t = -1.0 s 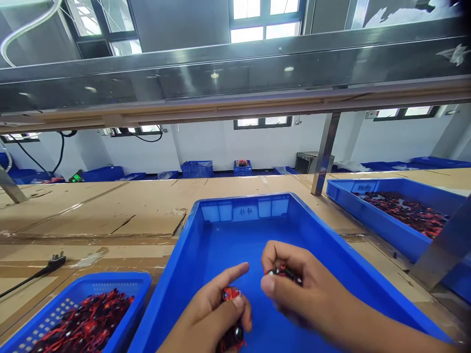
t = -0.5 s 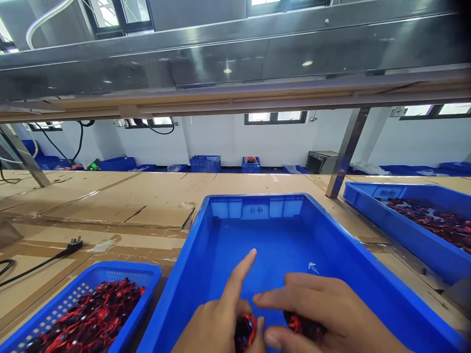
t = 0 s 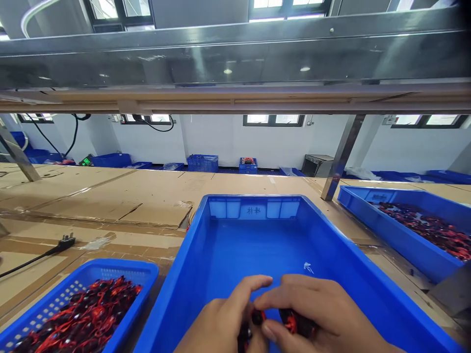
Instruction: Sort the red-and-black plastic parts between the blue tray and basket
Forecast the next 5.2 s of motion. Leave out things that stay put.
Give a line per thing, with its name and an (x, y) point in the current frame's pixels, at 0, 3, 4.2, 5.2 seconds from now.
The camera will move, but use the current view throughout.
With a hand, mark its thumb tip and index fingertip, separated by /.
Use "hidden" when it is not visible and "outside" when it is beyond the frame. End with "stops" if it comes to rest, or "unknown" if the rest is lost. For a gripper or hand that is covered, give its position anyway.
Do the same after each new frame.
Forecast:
bunch of red-and-black plastic parts: (244, 335) (219, 307) (231, 310) hidden
bunch of red-and-black plastic parts: (297, 323) hidden (264, 283) hidden
left hand: (265, 333)/(270, 282) (227, 276)/(227, 254) (252, 269)/(250, 302) (233, 254)/(251, 304)

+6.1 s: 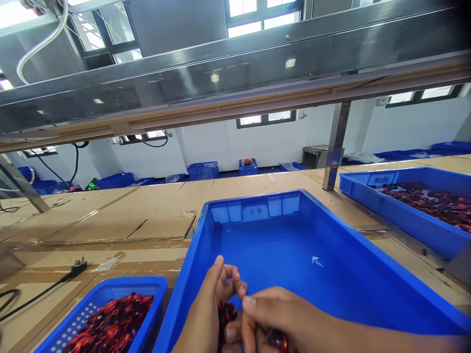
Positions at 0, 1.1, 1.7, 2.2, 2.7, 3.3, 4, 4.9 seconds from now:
bunch of red-and-black plastic parts: (226, 320) (247, 302) (230, 296) (234, 308) (241, 315) (240, 315) (239, 292) (236, 293)
bunch of red-and-black plastic parts: (278, 340) (274, 284) (273, 290) (263, 307) (281, 294) (279, 273) (288, 281) (290, 256)
left hand: (221, 254)/(238, 283) (255, 271)/(257, 289) (229, 249)/(243, 293) (246, 260)/(248, 303) (248, 272)/(249, 296) (254, 296)/(258, 281) (240, 256)/(252, 291) unknown
right hand: (241, 293)/outside (257, 253)/(269, 295) (255, 257)/(272, 311) (250, 277)/(259, 324) (252, 315)/(260, 314) (264, 254)/(285, 282) (265, 250)/(264, 280) (268, 232)/(263, 247)

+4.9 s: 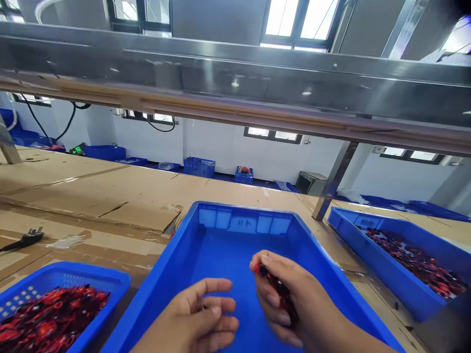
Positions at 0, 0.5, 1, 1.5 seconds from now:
bunch of red-and-black plastic parts: (208, 318) (206, 318) (191, 316) (213, 339)
bunch of red-and-black plastic parts: (278, 289) (277, 307) (268, 344) outside
right hand: (259, 255)/(250, 271) (256, 265)/(246, 286) (246, 298)/(261, 342) outside/(229, 339)

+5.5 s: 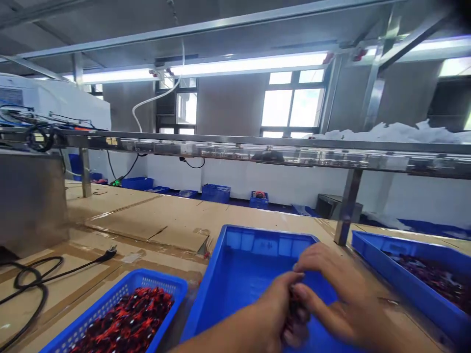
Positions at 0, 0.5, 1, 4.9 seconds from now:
right hand: (300, 289)/(296, 279) (285, 317)/(278, 308) (305, 305)/(284, 293) (325, 283)/(328, 294)

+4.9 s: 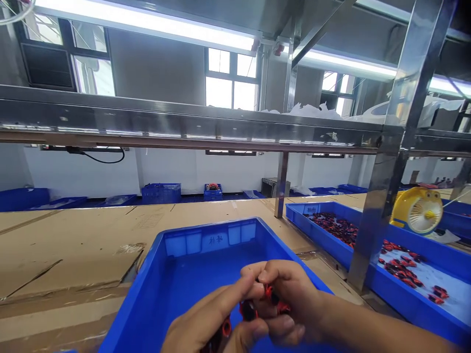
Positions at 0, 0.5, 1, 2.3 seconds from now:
bunch of red-and-black plastic parts: (277, 301) (262, 296) (269, 288) hidden
right hand: (261, 279)/(264, 293) (251, 255)/(264, 310) (254, 258)/(255, 290) (245, 319)/(230, 316)

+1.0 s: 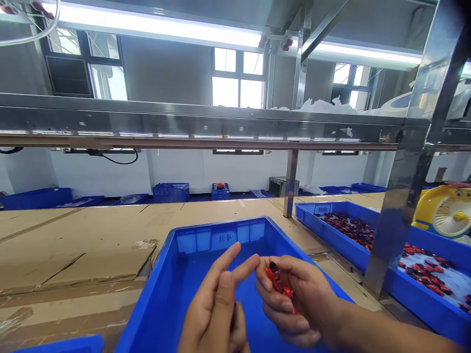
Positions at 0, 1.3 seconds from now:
left hand: (227, 264)/(234, 247) (236, 267)/(243, 312)
right hand: (265, 255)/(267, 287) (257, 315)/(242, 311)

